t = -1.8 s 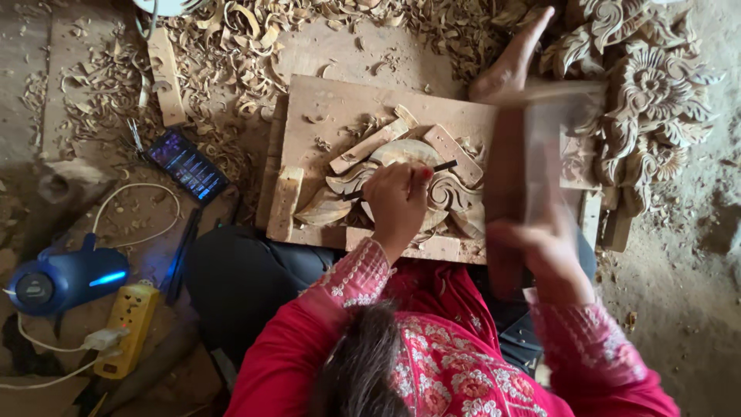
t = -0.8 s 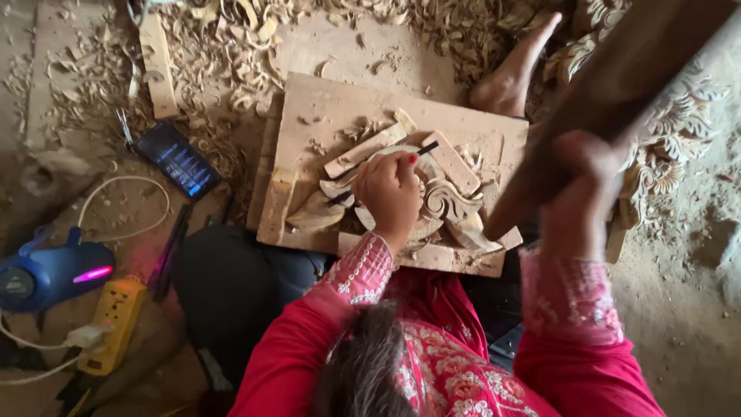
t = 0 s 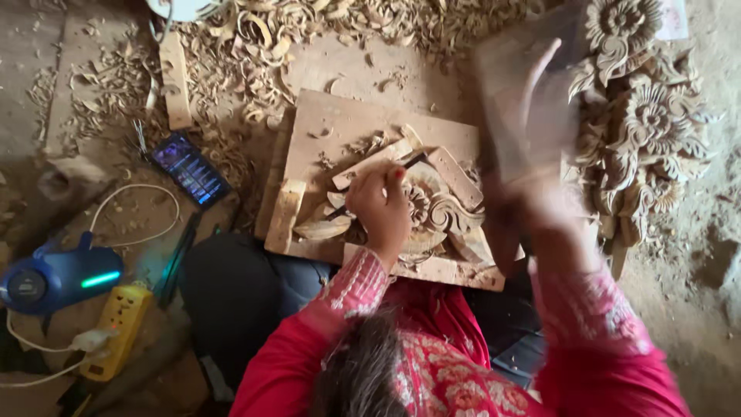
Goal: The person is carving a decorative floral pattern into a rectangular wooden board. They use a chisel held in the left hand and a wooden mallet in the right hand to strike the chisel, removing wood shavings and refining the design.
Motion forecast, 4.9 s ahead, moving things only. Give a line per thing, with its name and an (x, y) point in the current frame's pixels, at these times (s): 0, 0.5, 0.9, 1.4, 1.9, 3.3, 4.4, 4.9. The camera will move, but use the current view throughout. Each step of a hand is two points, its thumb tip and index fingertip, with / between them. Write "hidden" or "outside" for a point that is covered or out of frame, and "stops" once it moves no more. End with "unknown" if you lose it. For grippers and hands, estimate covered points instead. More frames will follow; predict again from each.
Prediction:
wooden block mallet: (527, 133) (429, 151) (425, 168) (432, 188) (451, 218) (569, 317) (651, 372) (596, 361)
thin dark chisel: (376, 186) (361, 196) (356, 200) (352, 204) (349, 214) (565, 294) (553, 296) (517, 288)
left hand: (396, 164)/(398, 169) (387, 172)/(390, 174) (388, 182)/(387, 184) (387, 187)/(388, 191) (383, 205)/(380, 209) (588, 311)/(574, 305) (576, 306)/(563, 303) (546, 311)/(533, 305)
right hand: (511, 165)/(535, 86) (464, 222)/(473, 138) (479, 230)/(512, 144) (466, 259)/(483, 184) (463, 295)/(516, 190) (525, 340)/(598, 332) (604, 400)/(690, 367) outside/(682, 413)

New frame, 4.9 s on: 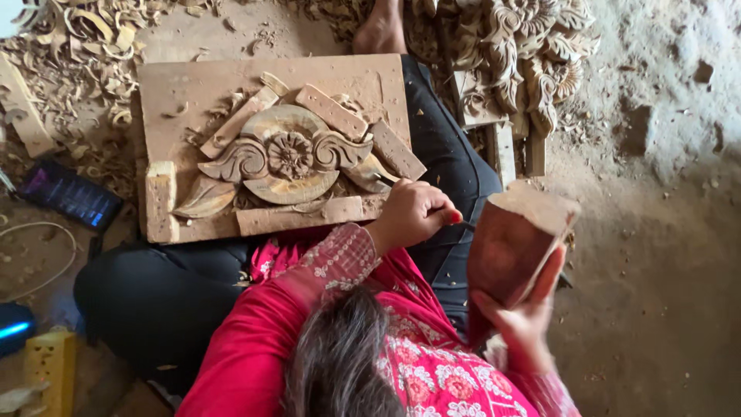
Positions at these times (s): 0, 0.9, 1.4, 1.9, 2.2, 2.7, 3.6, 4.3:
wooden block mallet: (515, 249) (583, 287) (623, 293) (501, 213) (593, 226) (513, 214) hidden hidden
thin dark chisel: (431, 208) (426, 205) (424, 195) (402, 179) (402, 208) (215, 182) hidden hidden
left hand: (461, 220)/(450, 220) (447, 212)/(437, 212) (448, 197)/(438, 197) (447, 182)/(434, 182) (448, 245)/(430, 236) (200, 219)/(207, 213) (118, 291)/(115, 283) (99, 300)/(99, 295)
right hand: (554, 314)/(601, 267) (520, 305)/(579, 257) (499, 280)/(566, 224) (490, 263)/(553, 200) (546, 270)/(624, 219) (485, 252)/(539, 211) (391, 237)/(409, 181) (402, 242)/(426, 183)

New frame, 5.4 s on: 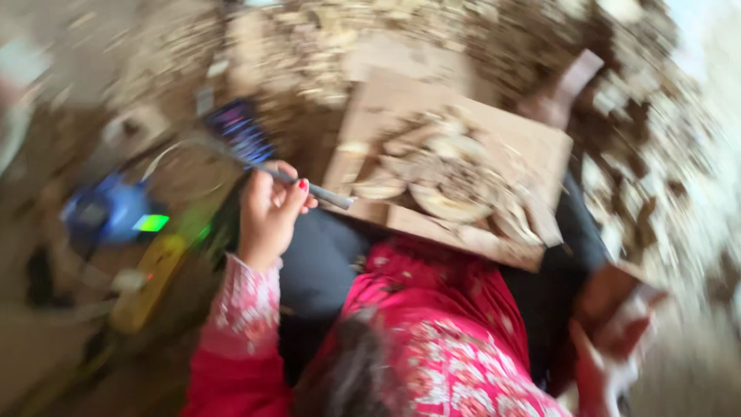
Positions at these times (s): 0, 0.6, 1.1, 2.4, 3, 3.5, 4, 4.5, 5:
wooden block mallet: (608, 313) (612, 306) (613, 308) (584, 322) (550, 329) (522, 318) (549, 269) (598, 326) (599, 322)
wider steel gouge chisel: (295, 184) (466, 221) (468, 238) (480, 251) (478, 235) (491, 237) (472, 181) (554, 282) (554, 283)
left hand: (303, 186)/(296, 177) (480, 227)/(479, 214) (486, 238)/(477, 233) (484, 247)/(496, 244) (481, 240)/(495, 233) (482, 241)/(495, 232) (487, 192)/(489, 194) (581, 309)/(567, 305) (579, 309)/(565, 304)
right hand: (560, 317)/(634, 305) (571, 322)/(638, 325) (574, 323)/(641, 324) (584, 385)/(630, 324) (545, 383)/(549, 313) (539, 379)/(559, 322) (530, 318)/(585, 271) (560, 337)/(620, 338) (559, 338)/(621, 337)

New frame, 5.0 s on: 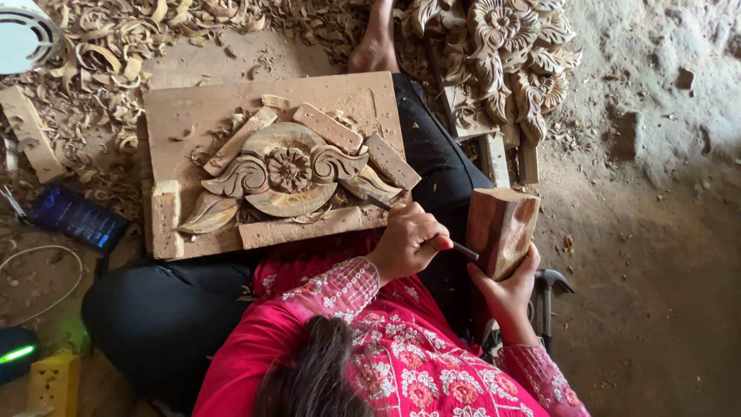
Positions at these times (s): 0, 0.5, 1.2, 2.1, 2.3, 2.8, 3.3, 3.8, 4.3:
wooden block mallet: (500, 235) (504, 261) (504, 243) (481, 236) (482, 235) (483, 236) (397, 290) (434, 311) (433, 269)
wider steel gouge chisel: (424, 228) (430, 227) (405, 205) (318, 225) (349, 239) (362, 239) (368, 209) (376, 208) hidden
left hand: (454, 243)/(443, 243) (445, 234)/(439, 237) (429, 200)/(421, 205) (330, 215)/(323, 211) (361, 236)/(351, 232) (373, 243)/(367, 235) (377, 227)/(379, 221) (371, 222)/(374, 215) (363, 213)/(367, 207)
right hand: (472, 267)/(524, 239) (496, 309)/(552, 253) (492, 289)/(548, 220) (463, 271)/(511, 229) (461, 270)/(511, 228) (462, 270)/(511, 229) (441, 354)/(433, 326) (440, 354)/(459, 300) (443, 326)/(477, 265)

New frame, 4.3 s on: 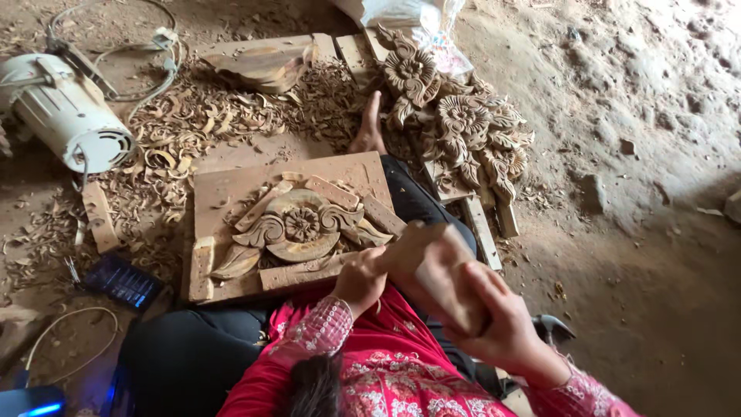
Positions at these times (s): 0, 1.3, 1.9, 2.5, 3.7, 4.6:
wooden block mallet: (434, 276) (497, 272) (587, 269) (553, 254) (486, 281) (450, 322)
wider steel gouge chisel: hidden (442, 253) (443, 249) (443, 239) (366, 274) (388, 262)
left hand: (376, 250)/(379, 245) (473, 265)/(462, 261) (472, 255)/(463, 256) (462, 237)/(455, 242) (377, 263)/(373, 255) (395, 272)/(397, 265)
right hand: (450, 330)/(468, 265) (479, 306)/(531, 262) (535, 300)/(572, 264) (529, 290)/(555, 238) (472, 313)/(511, 270) (474, 362)/(490, 314)

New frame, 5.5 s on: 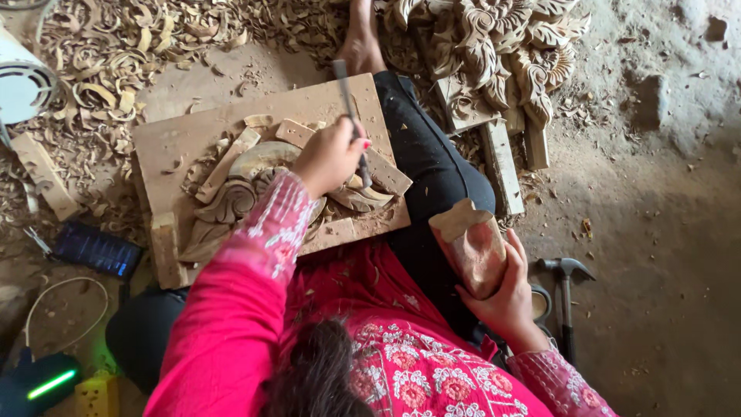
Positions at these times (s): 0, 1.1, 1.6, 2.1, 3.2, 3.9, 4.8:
wooden block mallet: (471, 247) (618, 101) (490, 112) (488, 220) (617, 313) (498, 257) (482, 231)
wider steel gouge chisel: (352, 124) (416, 128) (407, 137) (321, 151) (414, 217) (334, 174) (376, 131)
left hand: (364, 139)/(361, 139) (406, 154)/(405, 137) (399, 157)/(402, 141) (308, 128)/(323, 146) (440, 236)/(426, 239) (322, 155)/(343, 161) (383, 149)/(377, 146)
right hand: (459, 288)/(505, 242) (547, 143)/(619, 103) (490, 164)/(537, 95) (476, 260)/(533, 211) (482, 280)/(546, 226) (477, 320)/(546, 244) (467, 272)/(517, 226)

